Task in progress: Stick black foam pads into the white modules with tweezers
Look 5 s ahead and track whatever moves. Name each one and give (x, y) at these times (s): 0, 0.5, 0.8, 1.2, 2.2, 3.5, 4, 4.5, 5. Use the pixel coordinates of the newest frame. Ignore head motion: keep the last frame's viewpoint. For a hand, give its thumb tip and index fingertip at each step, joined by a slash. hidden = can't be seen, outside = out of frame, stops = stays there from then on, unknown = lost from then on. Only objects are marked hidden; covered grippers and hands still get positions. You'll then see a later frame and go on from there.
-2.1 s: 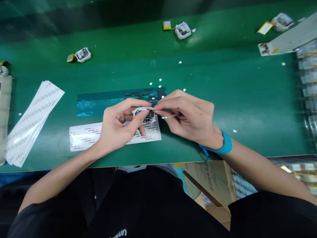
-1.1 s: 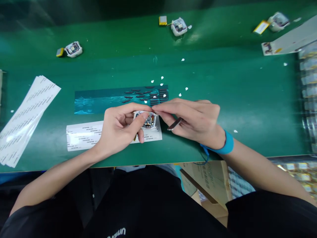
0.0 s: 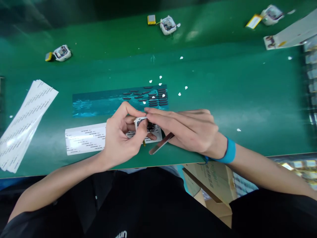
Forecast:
metal tweezers: (162, 143) (177, 113) (183, 101) (172, 135) (175, 103) (173, 100) (172, 100) (197, 85) (183, 96)
white module with yellow battery: (148, 128) (147, 125) (147, 123) (145, 123) (148, 125) (146, 122) (145, 121) (147, 123) (151, 127)
left hand: (154, 121)/(143, 119) (155, 123)/(142, 127) (158, 127)/(151, 117) (151, 121)/(149, 119) (153, 125)/(149, 122) (151, 121)/(150, 122) (150, 121)/(150, 122) (153, 126)/(160, 118) (156, 136)/(164, 125)
right hand: (159, 125)/(146, 119) (148, 121)/(151, 122) (149, 122)/(153, 122) (157, 117)/(147, 119) (145, 123)/(153, 123) (161, 100)/(163, 121) (159, 110)/(162, 119) (188, 71)/(182, 92) (166, 97)/(166, 112)

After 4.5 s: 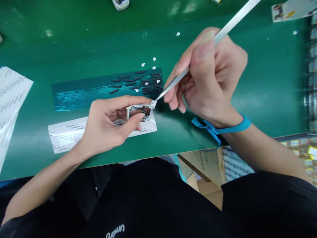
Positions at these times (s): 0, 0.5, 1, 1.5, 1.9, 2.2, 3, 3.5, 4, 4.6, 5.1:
metal tweezers: (198, 59) (180, 75) (181, 73) (210, 71) (153, 89) (143, 87) (143, 82) (164, 62) (159, 120) (155, 124) (161, 119)
white module with yellow battery: (139, 113) (143, 117) (143, 118) (135, 117) (106, 104) (110, 106) (111, 105) hidden (83, 77) (96, 88) (91, 84)
left hand: (146, 116)/(154, 106) (150, 127)/(159, 114) (151, 128)/(158, 115) (136, 115)/(146, 103) (107, 104)/(118, 103) (111, 108)/(122, 107) (112, 103)/(123, 102) (99, 89)/(108, 90) (104, 79)/(100, 85) (115, 89)/(99, 99) (115, 85)/(110, 87)
right hand: (186, 41)/(179, 71) (159, 77)/(160, 99) (159, 75)/(160, 99) (193, 67)/(168, 86) (138, 93)/(128, 95) (134, 92)/(123, 90) (131, 86)/(124, 91) (153, 62)/(137, 65) (149, 109)/(130, 110) (147, 118)/(123, 119) (146, 115)/(125, 113)

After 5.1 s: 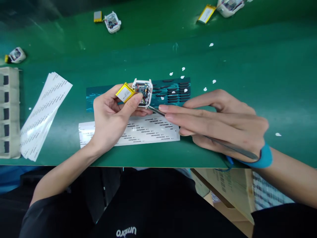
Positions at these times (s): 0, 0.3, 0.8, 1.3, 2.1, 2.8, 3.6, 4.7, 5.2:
metal tweezers: (198, 131) (190, 126) (180, 125) (208, 116) (201, 113) (194, 116) (176, 129) (225, 84) (212, 98)
white module with yellow battery: (142, 93) (145, 91) (87, 42) (76, 35) stops
white module with yellow battery: (112, 22) (112, 22) (112, 22) (124, 39) (163, 112) (161, 120) (162, 117) (176, 123) (170, 130)
left hand: (149, 92)/(141, 94) (151, 99)/(143, 93) (93, 26)/(87, 38) (133, 49)/(120, 40) (166, 108)/(172, 104) (167, 114)/(168, 115) (164, 116)/(158, 111) (176, 123)/(174, 117) (165, 132)/(171, 131)
right hand: (177, 124)/(159, 121) (176, 123)/(156, 118) (171, 122)/(161, 120) (190, 118)/(177, 118) (180, 107)/(174, 112) (183, 101)/(176, 103) (184, 111)/(163, 107) (197, 79)/(180, 112) (199, 80)/(189, 117)

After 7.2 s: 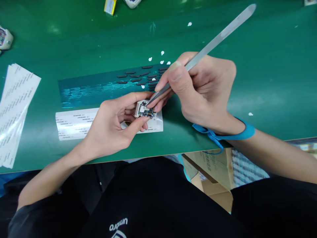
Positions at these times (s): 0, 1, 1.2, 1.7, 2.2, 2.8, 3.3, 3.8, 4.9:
metal tweezers: (193, 62) (202, 52) (184, 60) (176, 73) (237, 57) (198, 117) (180, 120) hidden (205, 109)
white module with yellow battery: (145, 110) (118, 76) (139, 93) (144, 97) (104, 59) (123, 77) (121, 82) (121, 84) (132, 93)
left hand: (151, 119)/(156, 99) (126, 72)/(128, 67) (136, 91)/(139, 94) (141, 99)/(146, 97) (121, 71)/(121, 74) (117, 77)/(118, 80) (126, 83)/(121, 84) (125, 82)/(123, 85) (136, 95)/(120, 106)
right hand: (167, 65)/(160, 92) (171, 59)/(163, 80) (161, 68)/(155, 85) (154, 77)/(149, 88) (184, 65)/(177, 47) (170, 99)/(149, 104) (158, 106)/(146, 109) unknown

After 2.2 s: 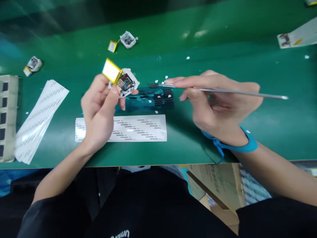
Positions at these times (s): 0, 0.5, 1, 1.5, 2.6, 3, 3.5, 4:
metal tweezers: (215, 91) (193, 129) (180, 130) hidden (197, 123) (195, 120) (200, 114) (199, 117)
white module with yellow battery: (125, 83) (136, 94) (134, 98) (134, 100) (142, 107) (142, 106) (141, 102) (142, 102)
left hand: (136, 91)/(135, 93) (131, 94)/(132, 96) (137, 99)/(134, 100) (137, 98)/(136, 101) (145, 108)/(132, 116) (146, 107)/(136, 112) (152, 99)/(136, 104) (150, 100)/(137, 105)
right hand: (182, 91)/(176, 82) (173, 113)/(156, 117) (163, 119)/(153, 120) unknown

